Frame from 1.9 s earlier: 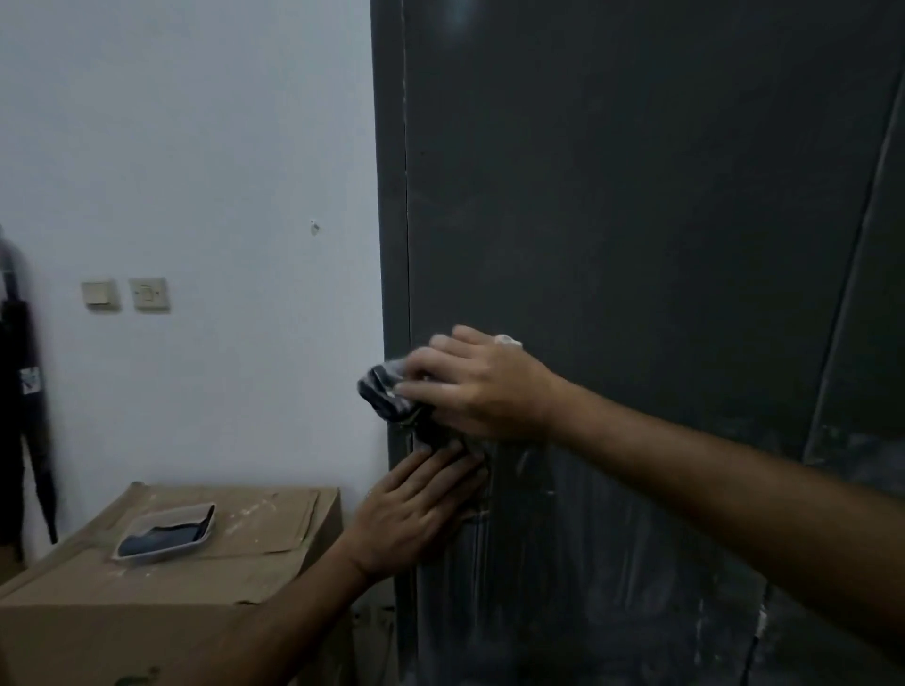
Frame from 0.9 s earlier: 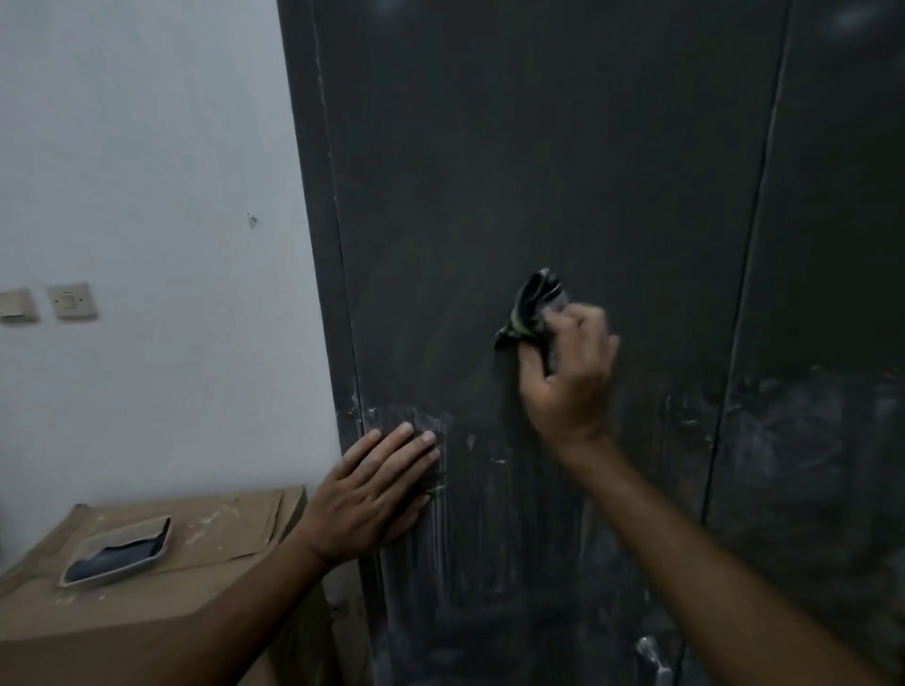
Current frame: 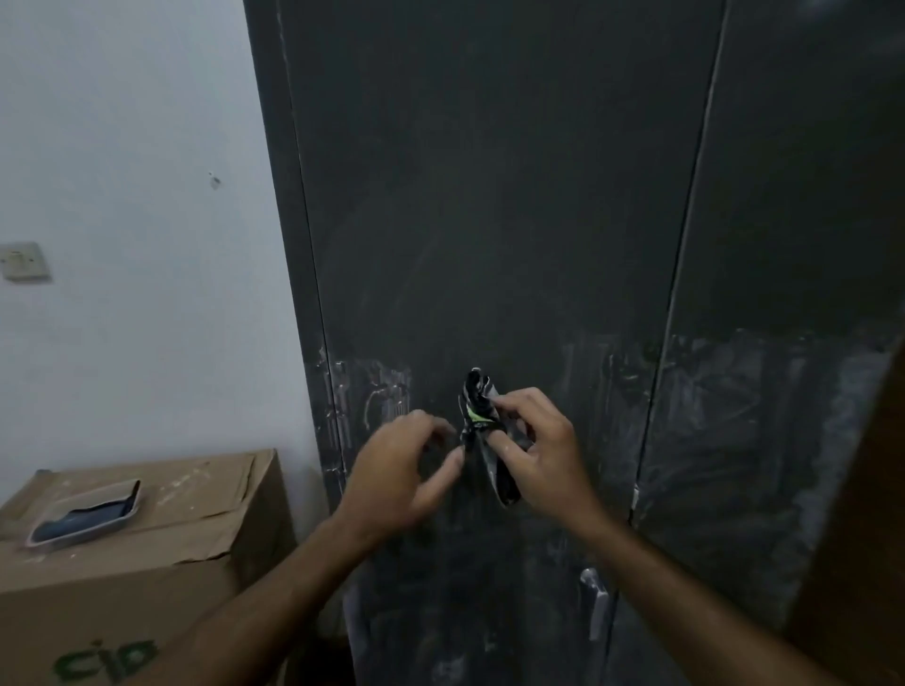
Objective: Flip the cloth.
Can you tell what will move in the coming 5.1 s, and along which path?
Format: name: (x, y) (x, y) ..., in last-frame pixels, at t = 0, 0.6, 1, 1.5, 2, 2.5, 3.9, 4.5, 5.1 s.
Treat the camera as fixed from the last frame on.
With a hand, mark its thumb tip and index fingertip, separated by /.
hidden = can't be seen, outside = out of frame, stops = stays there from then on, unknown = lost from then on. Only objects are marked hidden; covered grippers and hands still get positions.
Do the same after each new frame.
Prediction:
gray and green cleaning cloth: (485, 429) (467, 445) (479, 448) (482, 463) (476, 475) (501, 456) (481, 468) (456, 457) (443, 444)
left hand: (464, 453)/(455, 435) (459, 445)/(464, 437) (443, 425)/(455, 433) (453, 418)/(463, 440) (442, 426)/(460, 432) (475, 461)/(471, 462) (463, 438)/(470, 412) (434, 435)/(417, 382) (387, 440)/(393, 426)
right hand: (492, 430)/(487, 403) (504, 452)/(500, 428) (539, 411)/(523, 410) (519, 421)/(512, 404) (489, 446)/(481, 449) (520, 356)/(501, 347) (514, 458)/(519, 437) (502, 397)/(516, 394) (507, 429)/(498, 414)

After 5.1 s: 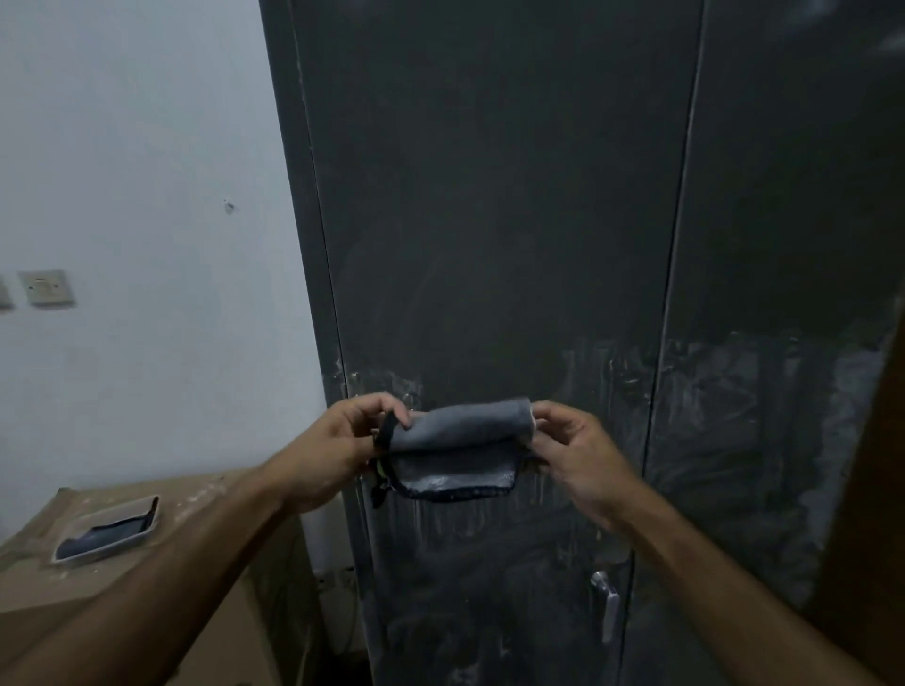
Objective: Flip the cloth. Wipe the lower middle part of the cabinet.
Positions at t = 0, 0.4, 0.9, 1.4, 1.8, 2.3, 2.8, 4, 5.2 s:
gray and green cleaning cloth: (455, 446) (462, 466) (440, 394) (409, 229) (404, 175) (378, 182) (302, 254) (361, 441) (472, 438)
left hand: (404, 442)/(409, 429) (400, 480)/(421, 478) (412, 406)/(377, 356) (363, 486)/(380, 438) (359, 483)/(376, 435) (361, 480)/(375, 434) (363, 482)/(376, 437) (358, 493)/(351, 483) (355, 536)/(382, 487)
right hand: (515, 431)/(505, 417) (530, 448)/(511, 462) (430, 400)/(434, 391) (405, 256)/(410, 215) (403, 202)/(406, 166) (383, 225)/(377, 187) (325, 276)/(314, 233) (381, 448)/(355, 429) (498, 452)/(469, 435)

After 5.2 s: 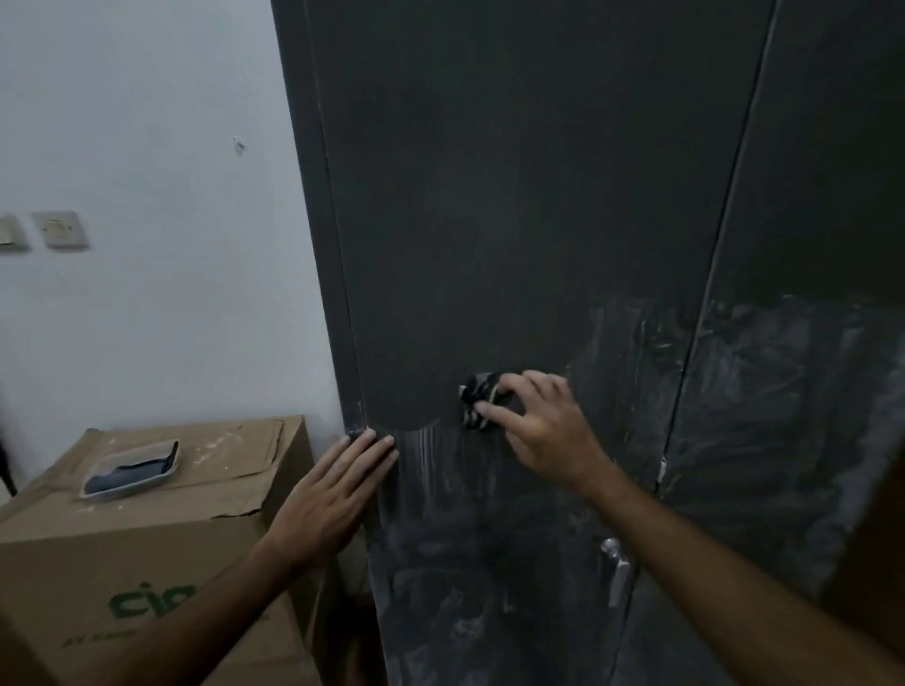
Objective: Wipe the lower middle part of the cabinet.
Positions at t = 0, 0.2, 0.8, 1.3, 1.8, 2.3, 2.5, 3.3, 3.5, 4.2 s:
gray and green cleaning cloth: (485, 399) (592, 272) (603, 378) (677, 347) (732, 277) (740, 304) (798, 333) (896, 310) (894, 271) outside
left hand: (361, 492)/(389, 445) (426, 495)/(452, 448) (487, 473)/(516, 443) (485, 477)/(517, 444) (538, 490)/(558, 434) (640, 442)/(684, 405) (637, 434)/(670, 404) (705, 424)/(742, 394) (714, 421)/(746, 389) (718, 424)/(739, 390)
right hand: (512, 415)/(482, 396) (604, 311)/(592, 274) (620, 389)/(590, 379) (702, 352)/(677, 344) (753, 306)/(726, 282) (734, 334)/(737, 301) (792, 344)/(794, 309) (873, 325)/outside (865, 291)/outside outside

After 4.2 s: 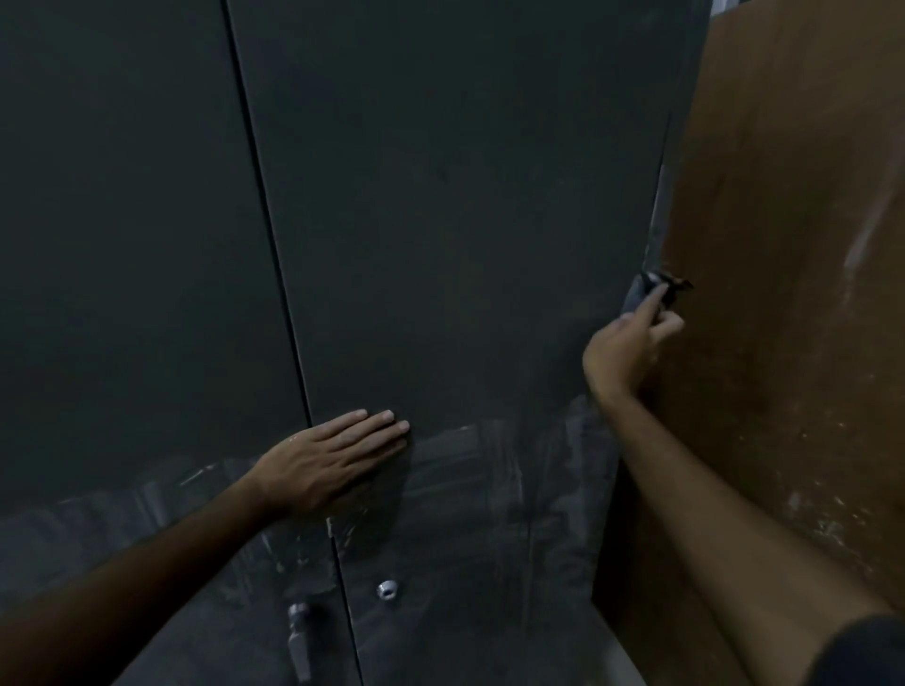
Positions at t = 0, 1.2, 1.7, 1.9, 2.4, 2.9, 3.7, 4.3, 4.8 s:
gray and green cleaning cloth: (649, 294) (617, 292) (583, 153) (447, 259) (431, 302) (652, 295) (583, 364) (633, 367) (586, 433)
right hand: (630, 319)/(669, 293) (605, 318)/(616, 287) (566, 189)/(576, 155) (469, 290)/(450, 258) (462, 326)/(439, 299) (635, 308)/(660, 291) (598, 405)/(584, 373) (629, 387)/(634, 362) (583, 434)/(603, 418)

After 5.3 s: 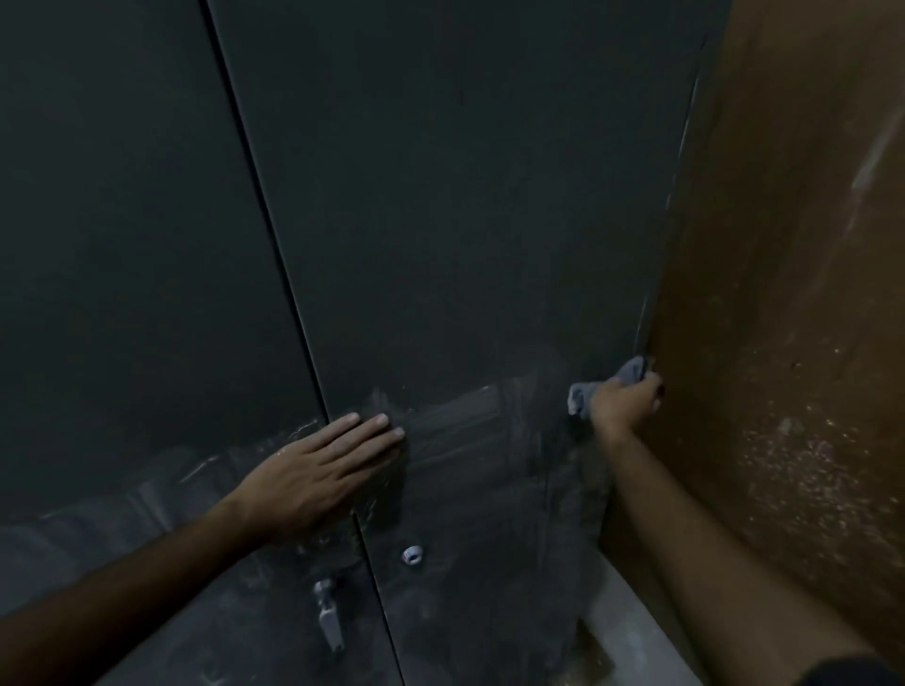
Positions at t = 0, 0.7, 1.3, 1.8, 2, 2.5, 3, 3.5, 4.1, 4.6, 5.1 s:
gray and green cleaning cloth: (608, 388) (538, 405) (454, 369) (363, 456) (442, 367) (316, 429) (220, 513) (267, 458) (105, 536) (304, 467) (351, 502)
left hand: (359, 483)/(395, 436) (333, 486)/(371, 445) (296, 532)/(332, 463) (244, 523)/(284, 478) (245, 522)/(285, 475) (208, 564)/(240, 503) (46, 628)/(102, 560) outside/(12, 597) outside/(12, 602) outside/(9, 605) outside/(18, 600)
right hand: (619, 383)/(639, 377) (530, 402)/(547, 393) (438, 382)/(448, 367) (375, 486)/(357, 459) (426, 401)/(434, 371) (335, 461)/(310, 429) (245, 530)/(219, 516) (274, 503)/(262, 466) (132, 574)/(100, 542) (304, 516)/(302, 474) (349, 499)/(386, 490)

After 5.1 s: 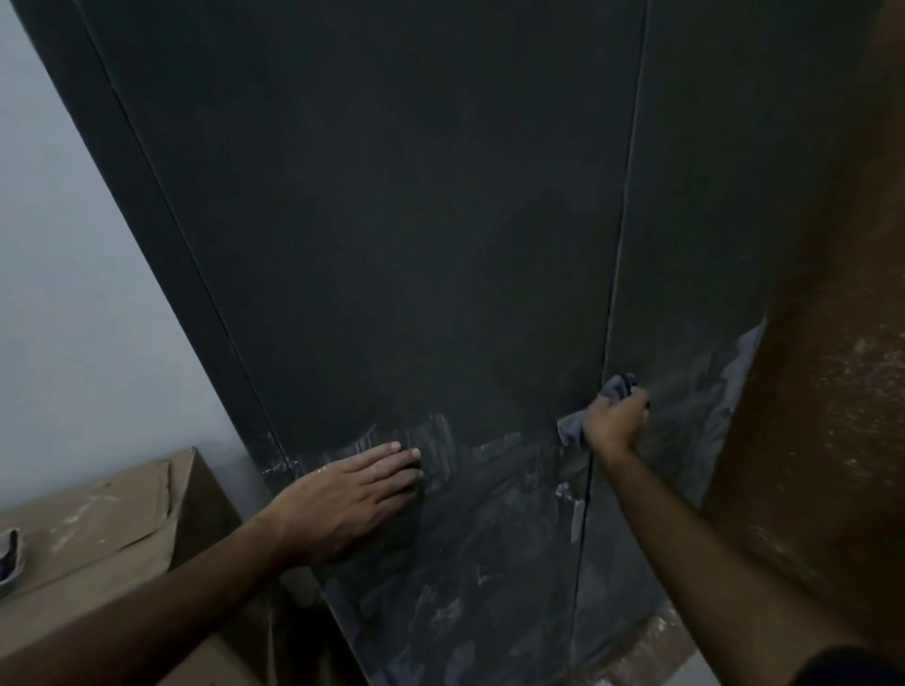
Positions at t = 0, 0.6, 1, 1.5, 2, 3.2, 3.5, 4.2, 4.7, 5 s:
gray and green cleaning cloth: (600, 406) (436, 403) (384, 422) (347, 500) (279, 456) (284, 491) (425, 410) (492, 428) (498, 408) (346, 505)
left hand: (378, 507)/(412, 482) (355, 544)/(385, 502) (323, 561)/(353, 517) (285, 520)/(253, 515) (295, 529)/(254, 535) (398, 569)/(386, 530) (402, 571)/(390, 529) (414, 569)/(394, 529) stops
right hand: (605, 400)/(625, 394) (450, 436)/(431, 408) (413, 442)/(387, 424) (366, 502)/(350, 503) (307, 462)/(279, 456) (314, 503)/(291, 479) (436, 432)/(436, 405) (507, 427)/(529, 404) (489, 425)/(509, 393) (373, 507)/(350, 498)

